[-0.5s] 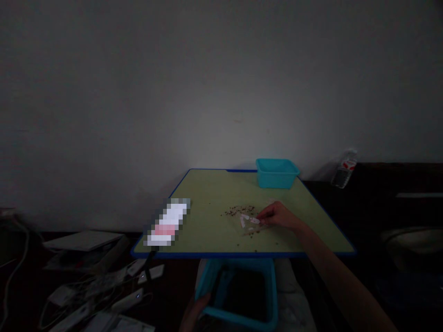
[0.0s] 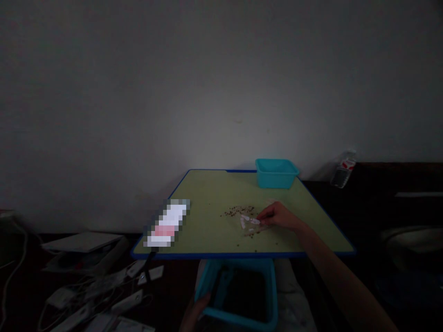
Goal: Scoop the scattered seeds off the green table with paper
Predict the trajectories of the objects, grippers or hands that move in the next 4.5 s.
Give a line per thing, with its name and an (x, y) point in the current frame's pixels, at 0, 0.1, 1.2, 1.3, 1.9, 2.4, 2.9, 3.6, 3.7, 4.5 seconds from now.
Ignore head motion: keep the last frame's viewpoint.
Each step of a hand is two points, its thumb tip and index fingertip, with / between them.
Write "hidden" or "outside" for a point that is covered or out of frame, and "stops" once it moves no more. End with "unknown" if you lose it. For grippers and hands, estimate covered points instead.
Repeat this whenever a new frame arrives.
small white piece of paper: (248, 222) (249, 222) (266, 226) (270, 226) (277, 238) (276, 225) (270, 240) (261, 228) (258, 232) (246, 235)
teal plastic tub with dark contents: (237, 291) (237, 291) (251, 292) (253, 291) (267, 287) (263, 289) (259, 289) (254, 289) (254, 289) (247, 290)
left hand: (209, 289)/(209, 282) (208, 288)/(209, 281) (221, 289)/(220, 286) unknown
right hand: (262, 225)/(257, 220) (262, 225)/(257, 220) (280, 228)/(274, 225) (285, 229)/(279, 227) (294, 245)/(286, 241) (290, 233)/(284, 229) (287, 247)/(280, 243) (275, 234)/(269, 231) (274, 238)/(267, 235) (262, 240)/(255, 237)

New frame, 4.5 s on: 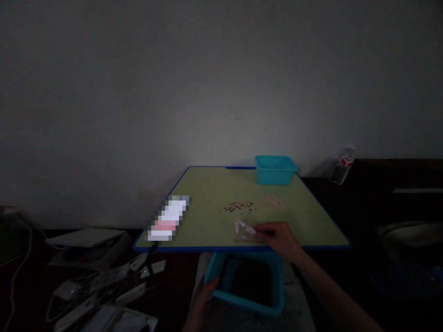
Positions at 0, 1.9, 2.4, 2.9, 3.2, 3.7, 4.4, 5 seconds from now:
small white piece of paper: (244, 230) (245, 205) (244, 207) (241, 199) (247, 206) (243, 201) stops
right hand: (260, 234)/(253, 232) (259, 206)/(251, 204) (256, 206)/(251, 204) (252, 202)/(247, 199) (257, 206)/(253, 203) (253, 203)/(249, 200) stops

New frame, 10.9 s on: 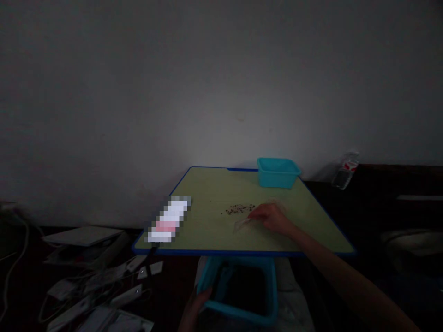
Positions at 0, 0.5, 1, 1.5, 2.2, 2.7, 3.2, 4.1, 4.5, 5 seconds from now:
small white piece of paper: (241, 224) (218, 241) (228, 231) (258, 221) (261, 213) (265, 199) (273, 193) (247, 191) (240, 196) (234, 201)
left hand: (211, 282)/(209, 284) (207, 285)/(209, 281) (211, 294)/(211, 284) (212, 300)/(212, 287) (212, 296)/(212, 286) (210, 292)/(210, 287) (212, 283)/(211, 284) (206, 278)/(209, 274) (209, 281)/(211, 280) (210, 279)/(204, 284)
right hand: (257, 216)/(248, 218) (240, 251)/(227, 242) (244, 249)/(236, 240) (275, 238)/(265, 227) (276, 229)/(267, 219) (276, 211)/(271, 208) (281, 200)/(276, 198) (257, 195)/(252, 193) (251, 200)/(244, 197) (248, 204)/(241, 202)

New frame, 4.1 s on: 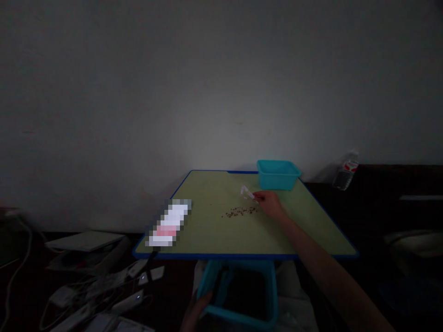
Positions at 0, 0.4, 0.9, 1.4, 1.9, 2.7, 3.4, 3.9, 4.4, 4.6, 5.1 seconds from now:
small white piece of paper: (247, 194) (239, 199) (234, 204) (233, 207) (232, 210) (230, 210) (230, 211) (229, 214) (229, 216) (230, 217) (236, 210)
small dark seeds: (241, 212) (241, 212) (237, 214) (237, 216) (235, 218) (234, 220) (233, 221) (233, 222) (234, 223) (235, 223) (237, 219)
left hand: (206, 283)/(209, 278) (209, 286)/(211, 285) (211, 284)/(205, 289) (209, 280)/(208, 271) (206, 279)/(208, 270) (206, 281)/(209, 272) (204, 283)/(206, 277) stops
right hand: (256, 198)/(252, 195) (251, 203)/(244, 200) (248, 207)/(241, 204) (246, 210)/(239, 208) (244, 213)/(237, 211) (243, 214)/(236, 212) (242, 215)/(236, 213) (241, 217)/(235, 213) (242, 218)/(235, 214) (242, 219)/(236, 216) (250, 212)/(242, 210)

